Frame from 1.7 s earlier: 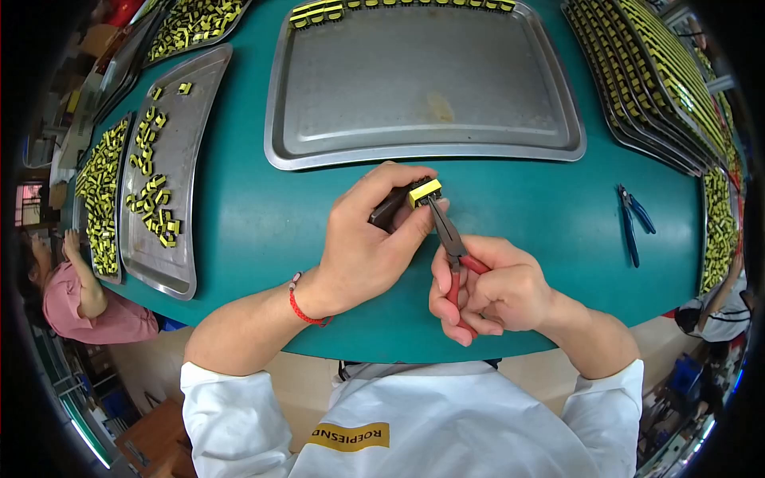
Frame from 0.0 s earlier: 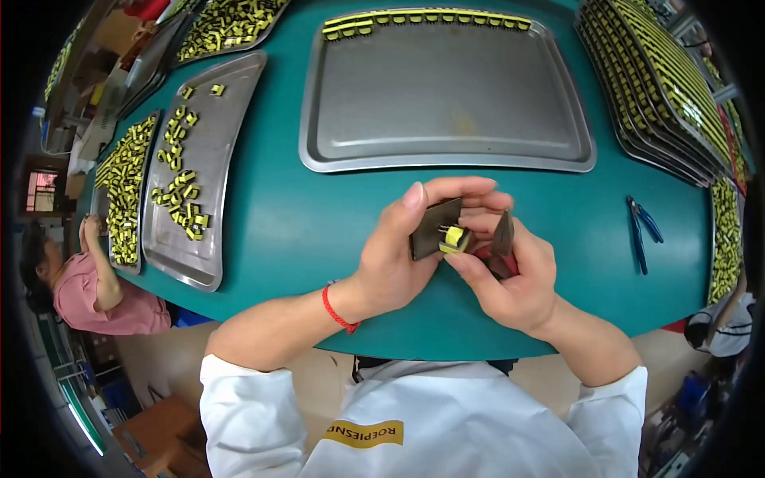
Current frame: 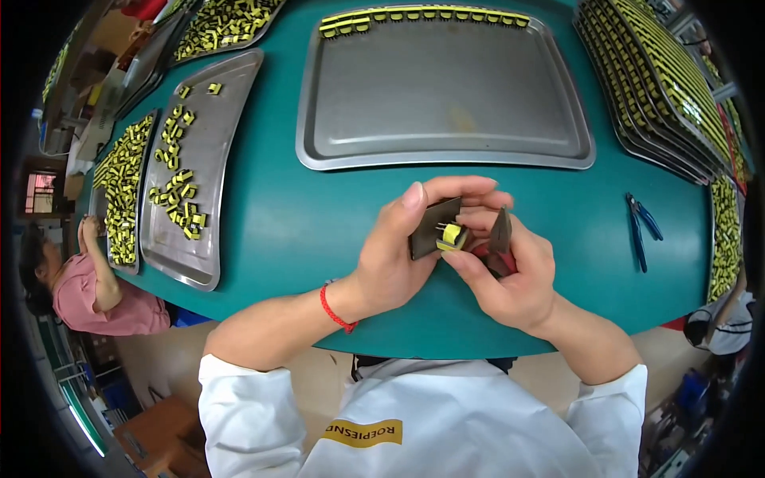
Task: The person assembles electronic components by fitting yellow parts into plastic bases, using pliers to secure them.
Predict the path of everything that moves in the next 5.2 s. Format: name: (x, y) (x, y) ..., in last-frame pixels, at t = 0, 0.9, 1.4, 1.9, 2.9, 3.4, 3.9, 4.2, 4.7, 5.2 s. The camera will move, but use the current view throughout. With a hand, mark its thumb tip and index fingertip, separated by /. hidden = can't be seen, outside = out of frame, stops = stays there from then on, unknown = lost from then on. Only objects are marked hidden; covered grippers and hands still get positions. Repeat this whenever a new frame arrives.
red-handled needle-nose pliers: (500, 246) (502, 246) (502, 241) (502, 224) (529, 237) (507, 245) (522, 235) (523, 234) (507, 236) (513, 245)
dark square plate: (432, 227) (438, 239) (448, 232) (439, 226) (426, 213) (436, 242) (444, 241) (450, 239) (460, 237) (446, 239)
yellow and black transformer component: (453, 237) (457, 238) (458, 237) (453, 224) (431, 225) (446, 243) (461, 244) (462, 244) stops
left hand: (402, 179)/(489, 183) (427, 191)/(497, 197) (439, 189)/(493, 193) (417, 157)/(495, 189) (462, 224)/(469, 184) (466, 239)/(485, 202) (482, 239)/(504, 195) (494, 249)/(506, 189) (483, 254)/(492, 168) (486, 239)/(503, 199)
right hand: (455, 256)/(463, 217) (456, 257)/(466, 220) (455, 257)/(464, 221) (472, 239)/(472, 203) (495, 240)/(500, 235) (465, 257)/(472, 234) (472, 253)/(478, 222) (480, 255)/(483, 221) (466, 250)/(462, 219) (466, 249)/(480, 229)

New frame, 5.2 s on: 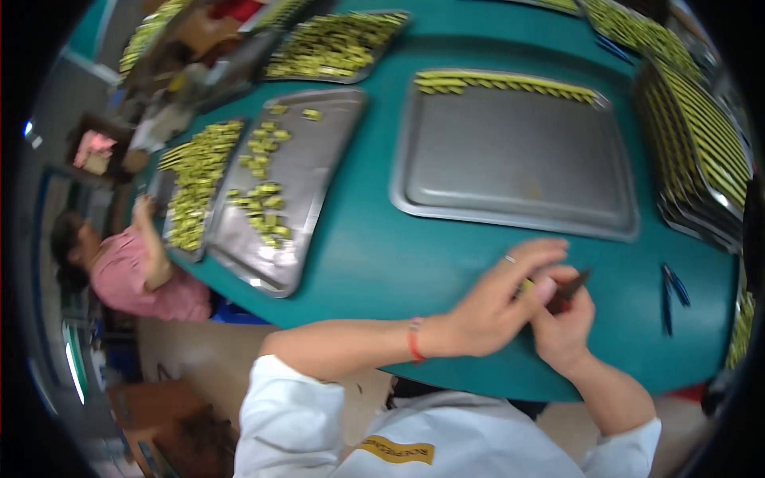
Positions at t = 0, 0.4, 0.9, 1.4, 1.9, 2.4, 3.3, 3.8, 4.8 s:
red-handled needle-nose pliers: (562, 296) (570, 291) (571, 316) (602, 279) (569, 158) (502, 82) (562, 109) (551, 238) (535, 232)
dark square plate: (511, 283) (501, 283) (490, 283) (490, 239) hidden hidden hidden (368, 164) (419, 166)
yellow and black transformer component: (527, 288) (534, 284) (548, 288) (565, 265) (519, 153) (485, 91) (468, 85) stops
left hand: (543, 287)/(559, 256) (511, 236)/(531, 219) (528, 278)/(546, 268) (509, 221)/(520, 211) (521, 223)/(525, 212) (521, 225)/(527, 217) (530, 213)/(528, 209) (363, 138)/(380, 126) (411, 120)/(433, 119)
right hand: (523, 295)/(536, 280) (525, 300)/(546, 279) (527, 303)/(564, 295) (562, 276)/(579, 255) (540, 163)/(542, 150) (491, 97)/(510, 93) (530, 108)/(533, 102) (543, 245)/(538, 244) (532, 253)/(518, 234)

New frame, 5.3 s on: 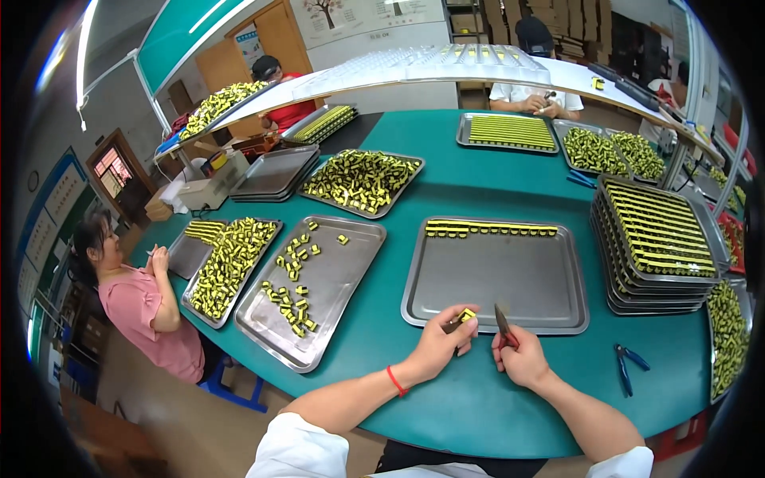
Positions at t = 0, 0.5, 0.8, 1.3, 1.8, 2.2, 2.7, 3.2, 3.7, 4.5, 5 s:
red-handled needle-nose pliers: (507, 335) (511, 339) (513, 340) (508, 360) (488, 372) (486, 372) (505, 361) (504, 359) (516, 364) (494, 366) (497, 366)
dark square plate: (452, 324) (459, 333) (459, 334) (455, 334) (445, 332) (448, 343) (465, 328) hidden hidden (459, 339) (459, 351)
yellow and black transformer component: (467, 315) (474, 328) (476, 328) (475, 327) (470, 322) (470, 334) (479, 317) (492, 319) (505, 320) (485, 328) (487, 332)
left hand: (473, 320)/(479, 310) (485, 333)/(487, 319) (486, 335)/(487, 322) (483, 338)/(481, 323) (477, 335)/(474, 321) (477, 345)/(477, 326) (484, 322)/(486, 310) (492, 321)/(496, 314) (496, 326)/(510, 315) (478, 331)/(494, 314) (480, 344)/(492, 314)
right hand: (507, 352)/(497, 349) (510, 354)/(499, 349) (510, 355)/(499, 350) (506, 377)/(491, 364) (490, 399)/(473, 385) (492, 397)/(474, 381) (501, 387)/(490, 370) (501, 377)/(489, 363) (506, 382)/(501, 365) (495, 396)/(476, 376) (499, 392)/(485, 380)

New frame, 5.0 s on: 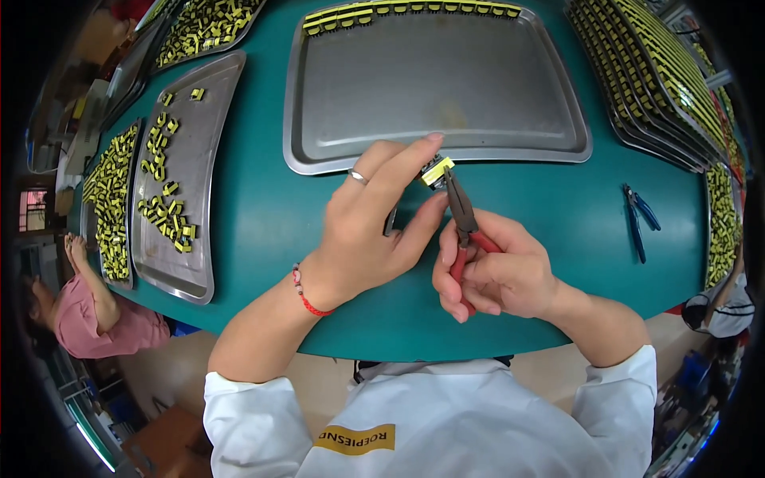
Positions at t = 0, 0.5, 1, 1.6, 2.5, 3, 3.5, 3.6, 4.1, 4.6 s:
red-handled needle-nose pliers: (467, 229) (457, 246) (453, 237) (456, 239) (451, 242) (454, 242) (496, 221) (497, 226) (493, 236) (482, 239)
dark square plate: (392, 215) (384, 224) (389, 205) (394, 218) (377, 199) (374, 211) (406, 222) (405, 222) (390, 215) (402, 218)
yellow and black transformer component: (438, 171) (425, 190) (424, 178) (431, 187) (420, 175) (421, 181) (446, 202) (446, 201) (452, 207) (431, 230)
left hand: (428, 192)/(439, 136) (417, 199)/(436, 164) (423, 193)/(434, 166) (423, 193)/(438, 167) (421, 188)/(420, 159) (423, 196)/(434, 166) (464, 214)/(457, 196) (465, 217)/(458, 194) (434, 195)/(455, 190) (356, 151)/(443, 141)
right hand: (478, 275)/(450, 258) (472, 290)/(443, 277) (475, 290)/(432, 270) (473, 289)/(441, 271) (475, 291)/(434, 276) (477, 292)/(443, 281) (445, 226)/(473, 198) (447, 224)/(476, 199) (449, 228)/(471, 196) (442, 257)/(450, 220)

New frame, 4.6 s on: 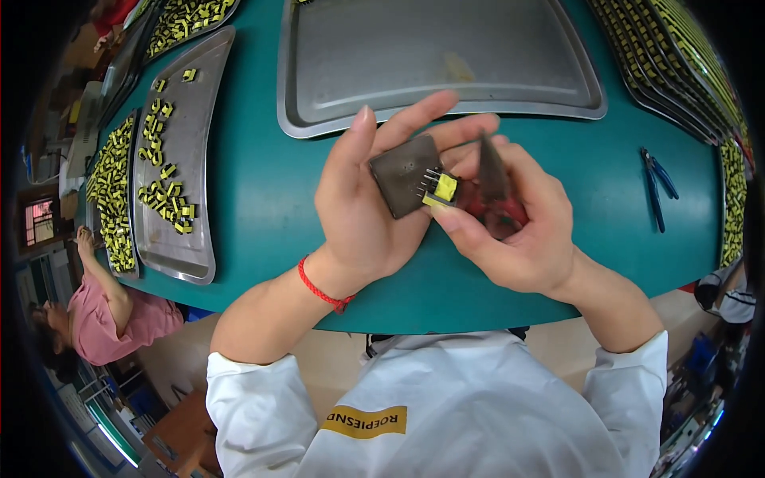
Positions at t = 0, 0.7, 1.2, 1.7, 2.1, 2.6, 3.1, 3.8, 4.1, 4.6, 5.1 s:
red-handled needle-nose pliers: (496, 197) (497, 190) (495, 191) (482, 182) (483, 171) (484, 163) (572, 137) (507, 191) (499, 178) (483, 179) (499, 195)
dark square plate: (406, 176) (415, 184) (420, 190) (419, 182) (421, 180) (419, 175) (393, 202) (411, 201) (404, 185) (392, 160) (381, 138)
yellow and black transformer component: (440, 189) (443, 189) (442, 190) (438, 185) (433, 176) (429, 170) (415, 201) (421, 197) (430, 193) (441, 188) (450, 184)
left hand: (352, 105)/(448, 93) (387, 125)/(469, 107) (388, 130)/(485, 125) (391, 111)/(477, 123) (388, 102)/(474, 133) (389, 103)/(466, 125) (450, 177)/(446, 102) (457, 187)/(459, 105) (462, 193)/(468, 92) (449, 185)/(466, 114) (367, 106)/(413, 85)
right hand: (453, 218)/(460, 177) (440, 213)/(459, 180) (447, 216)/(452, 168) (442, 209)/(446, 164) (451, 198)/(443, 150) (459, 183)/(449, 143) (538, 140)/(533, 141) (453, 227)/(450, 182) (452, 199)/(451, 159) (440, 202)/(437, 164) (444, 214)/(460, 170)

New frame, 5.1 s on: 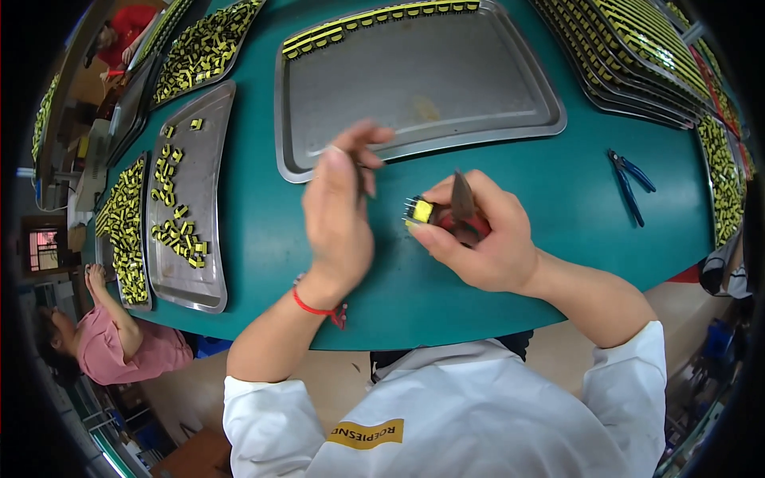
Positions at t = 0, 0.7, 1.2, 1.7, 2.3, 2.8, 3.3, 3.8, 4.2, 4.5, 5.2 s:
red-handled needle-nose pliers: (464, 216) (482, 222) (450, 175) (500, 151) (381, 22) (369, 20) (506, 169) (440, 229) (438, 209) (450, 218) (442, 180)
dark square plate: (359, 179) (365, 208) (355, 212) (349, 180) hidden hidden (395, 174) hidden hidden hidden (345, 172)
yellow and black transformer component: (420, 212) (435, 204) (396, 201) (455, 151) (373, 34) (364, 30) (348, 34) stops
yellow and black transformer component: hidden hidden hidden hidden hidden hidden hidden hidden hidden (154, 184) (349, 136)
left hand: (344, 155)/(382, 133) (412, 200)/(416, 190) (380, 193)/(381, 196) (373, 158)/(371, 161) (438, 175)/(431, 172) (443, 182)/(441, 171) (414, 166)/(412, 161) (178, 148)/(180, 155) (181, 195)/(176, 192) (164, 176)/(164, 176) (334, 133)/(358, 116)
right hand: (419, 238)/(428, 199) (429, 234)/(444, 196) (423, 199)/(411, 206) (472, 160)/(459, 134) (376, 39)/(388, 27) (371, 37)/(372, 19) (471, 177)/(467, 180) (428, 244)/(438, 240) (423, 231)/(431, 227) (452, 237)/(433, 230) (437, 209)/(420, 196)

